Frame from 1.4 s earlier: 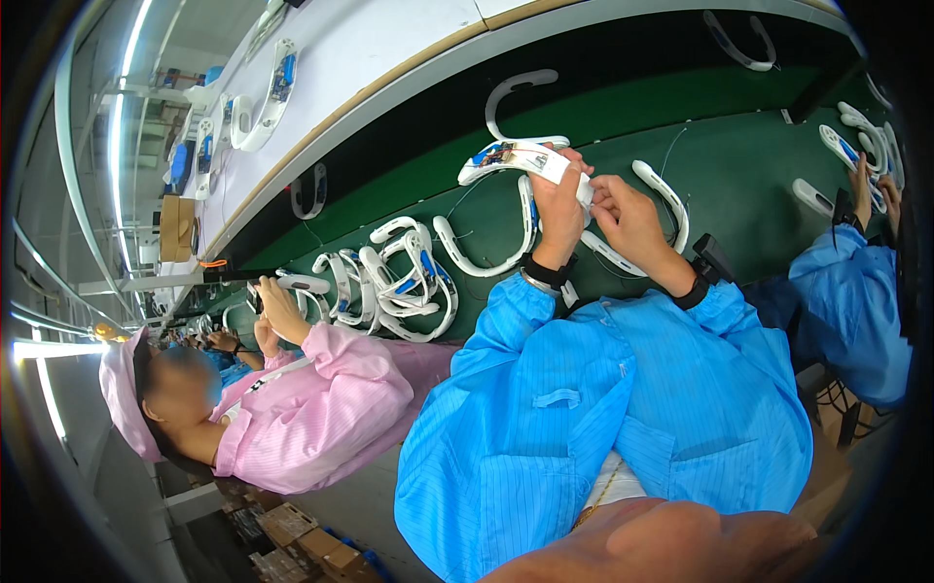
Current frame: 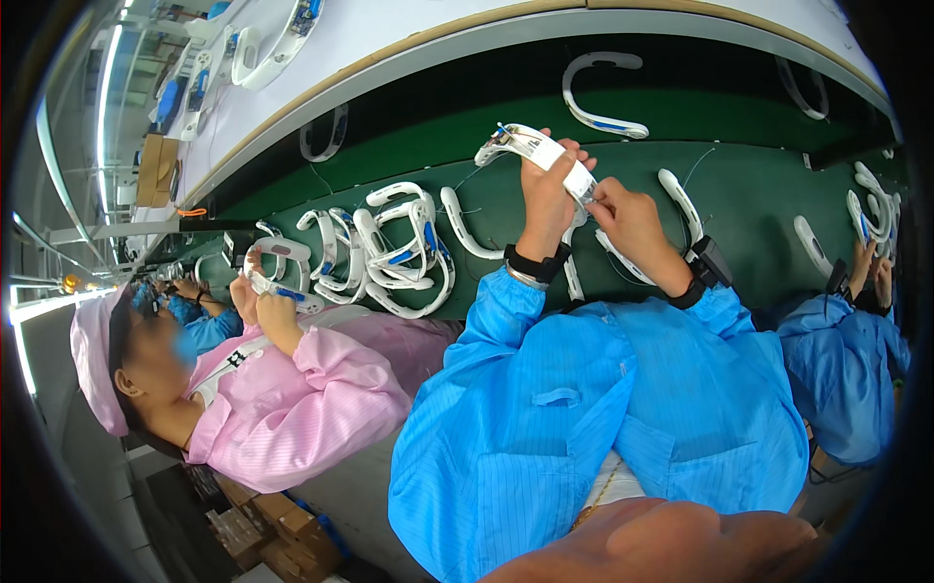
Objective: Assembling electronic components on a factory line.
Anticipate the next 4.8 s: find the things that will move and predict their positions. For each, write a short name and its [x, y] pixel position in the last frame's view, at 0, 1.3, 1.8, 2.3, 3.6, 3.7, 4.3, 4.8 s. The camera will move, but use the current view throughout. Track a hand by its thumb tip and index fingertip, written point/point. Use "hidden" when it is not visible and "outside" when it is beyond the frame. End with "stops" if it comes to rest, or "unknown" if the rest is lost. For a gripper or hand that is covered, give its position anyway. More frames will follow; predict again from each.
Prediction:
white curved neck fan housing: [543, 150] [462, 73] [554, 86] [678, 126] stops
white curved neck fan housing: hidden hidden hidden [440, 111] [479, 156] [492, 160] [521, 174] [530, 197]
left hand: [570, 157]/[550, 136] [561, 88]/[556, 76] [413, 147]/[408, 146] [389, 93]/[395, 86] [451, 135]/[463, 131] [444, 138]/[471, 133] [440, 143]/[471, 132] [454, 151]/[486, 145]
right hand: [589, 213]/[598, 206] [642, 190]/[638, 190] [617, 192]/[615, 192] [598, 167]/[592, 162] [633, 189]/[615, 187] [637, 180]/[615, 173] [585, 211]/[593, 228] [587, 236]/[596, 248]

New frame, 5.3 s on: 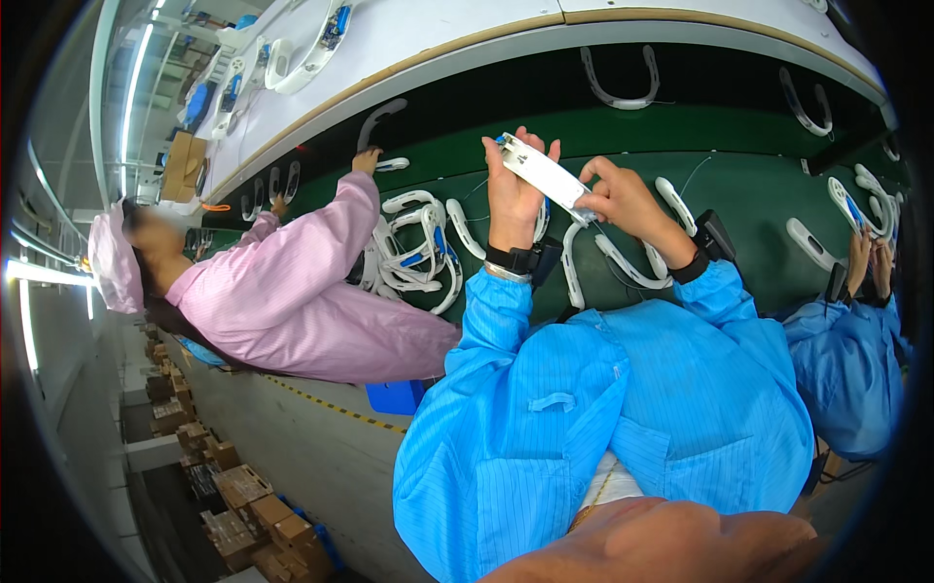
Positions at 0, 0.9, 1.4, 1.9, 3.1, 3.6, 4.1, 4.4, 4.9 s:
white curved neck fan housing: [543, 173] [545, 158] [543, 156] [550, 155] [566, 129] [558, 140] [535, 120] [545, 123] [556, 142]
left hand: [485, 143]/[522, 136] [484, 137]/[517, 129] [482, 136]/[515, 127] [494, 134]/[525, 126] [541, 116]/[569, 108] [510, 103]/[528, 100] [472, 115]/[480, 115] [490, 110]/[499, 111] [512, 109]/[520, 111]
right hand: [580, 211]/[588, 188] [598, 196]/[607, 199] [600, 188]/[602, 188] [607, 184]/[607, 183] [573, 122]/[584, 123] [620, 148]/[603, 163] [721, 143]/[702, 135] [630, 159]/[635, 170] [605, 203]/[627, 214]

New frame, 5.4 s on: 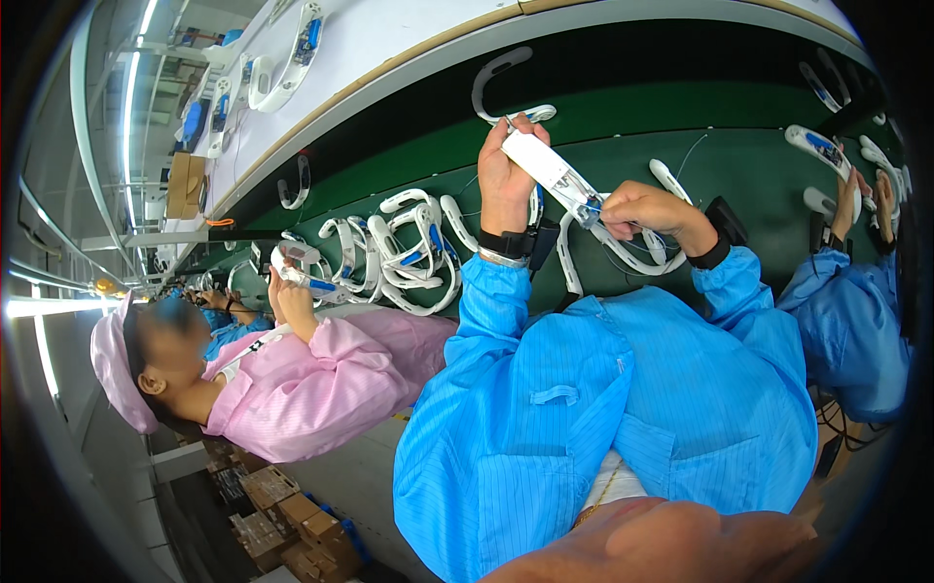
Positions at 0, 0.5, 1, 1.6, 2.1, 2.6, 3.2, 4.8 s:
white curved neck fan housing: [547, 171] [547, 155] [541, 162] [562, 171] [583, 153] [690, 77] [734, 94] [734, 94]
white curved neck fan housing: [578, 216] [578, 216] [578, 216] [578, 216] [578, 216] [578, 216] [600, 174] [573, 214]
left hand: [501, 122]/[521, 117] [481, 132]/[523, 117] [477, 146]/[518, 125] [511, 140]/[557, 116] [585, 150]/[586, 137] [554, 202]/[540, 187] [581, 234]/[581, 211] [537, 205]/[551, 188]
right hand: [606, 223]/[630, 238] [588, 205]/[598, 206] [600, 203]/[604, 192] [550, 151]/[543, 123] [613, 198]/[621, 133] [695, 97]/[694, 77] [698, 124]/[711, 119] [601, 168]/[590, 173]

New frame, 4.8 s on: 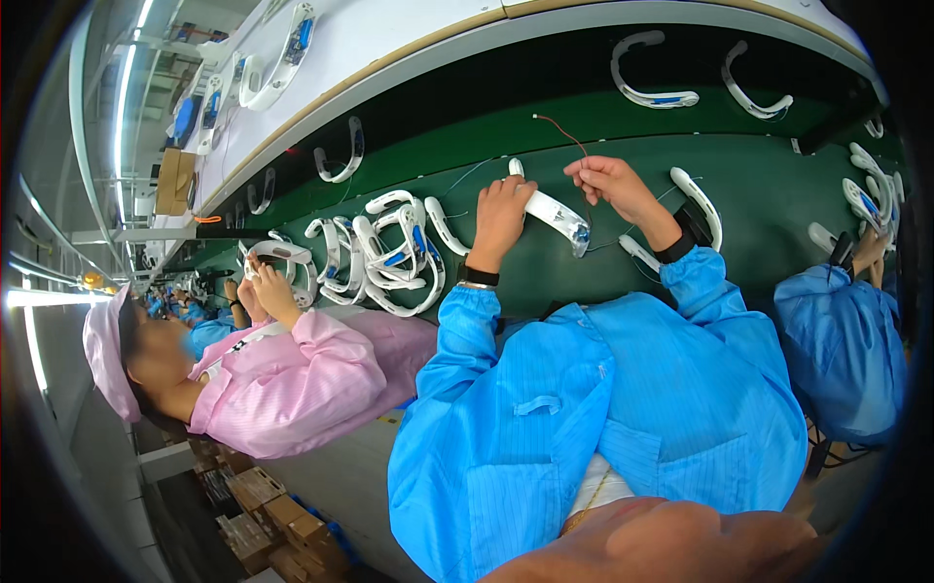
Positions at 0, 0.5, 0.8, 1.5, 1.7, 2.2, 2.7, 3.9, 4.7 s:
white curved neck fan housing: [549, 210] [533, 154] [513, 147] [531, 150] [531, 156] [529, 151] [532, 166] [539, 157] [539, 160]
left hand: [520, 207]/[534, 190] [525, 154]/[537, 147] [526, 156]/[535, 155] [554, 198]/[559, 198] [562, 170]/[561, 186] [518, 149]/[519, 142] [502, 146]/[518, 138] [524, 157]/[534, 138] [523, 159]/[540, 142]
right hand: [585, 169]/[574, 174] [558, 198]/[555, 204] [560, 197]/[556, 201] [592, 211]/[588, 216] [601, 204]/[596, 210] [596, 194]/[595, 202] [580, 196]/[585, 201] [574, 192]/[580, 167] [582, 204]/[576, 173]

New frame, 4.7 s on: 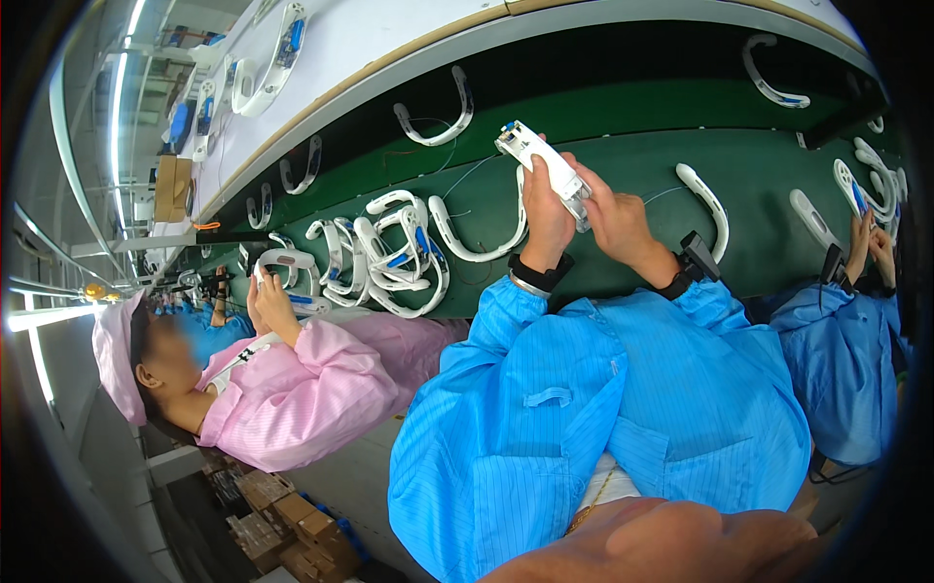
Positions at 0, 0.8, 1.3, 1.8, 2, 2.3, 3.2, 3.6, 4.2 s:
white curved neck fan housing: [546, 163] [552, 180] [553, 180] [550, 175] [554, 172] [559, 160] [544, 200] [533, 172] [537, 172]
left hand: [529, 161]/[546, 142] [523, 162]/[544, 147] [523, 166]/[545, 147] [527, 170]/[545, 148] [535, 171]/[552, 147] [586, 183]/[580, 162] [514, 160]/[536, 152] [476, 142]/[495, 141] [467, 144]/[504, 133]
right hand: [589, 205]/[583, 175] [599, 207]/[599, 195] [594, 204]/[591, 189] [600, 206]/[596, 189] [598, 206]/[601, 186] [592, 173]/[589, 129] [644, 190]/[654, 222] [671, 171]/[664, 164] [599, 233]/[602, 231]

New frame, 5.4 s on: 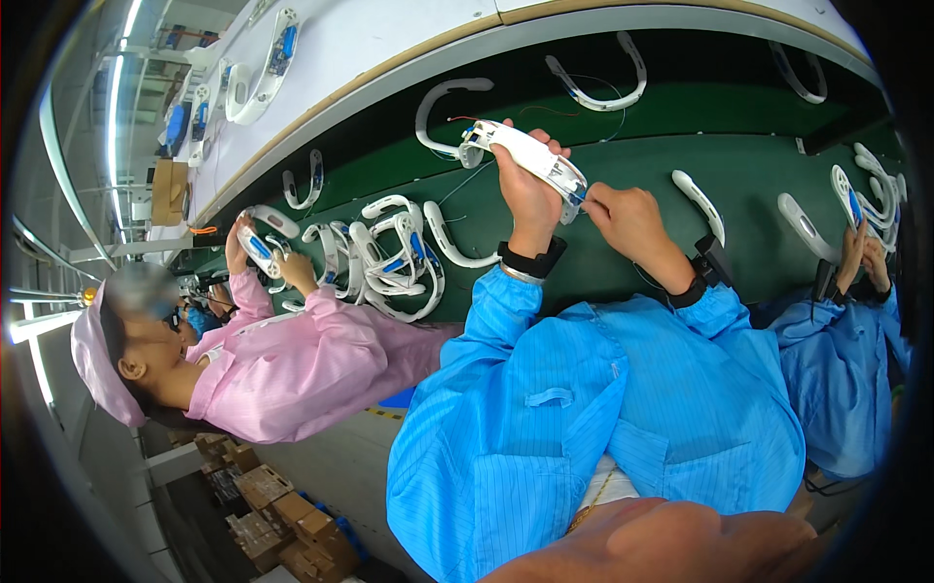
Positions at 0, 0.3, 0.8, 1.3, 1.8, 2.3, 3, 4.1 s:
white curved neck fan housing: [533, 154] [529, 150] [531, 161] [526, 162] [524, 164] [524, 162] [539, 144] [557, 132]
left hand: [489, 151]/[515, 126] [494, 146]/[520, 124] [484, 148]/[514, 131] [479, 148]/[505, 132] [478, 150]/[504, 133] [479, 150]/[507, 131] [512, 134]/[536, 114] [527, 128]/[550, 105]
right hand: [590, 207]/[597, 206] [576, 205]/[583, 210] [570, 207]/[578, 213] [562, 212]/[571, 217] [564, 203]/[570, 211] [559, 216]/[572, 223] [575, 213]/[586, 207] [601, 179]/[608, 164]

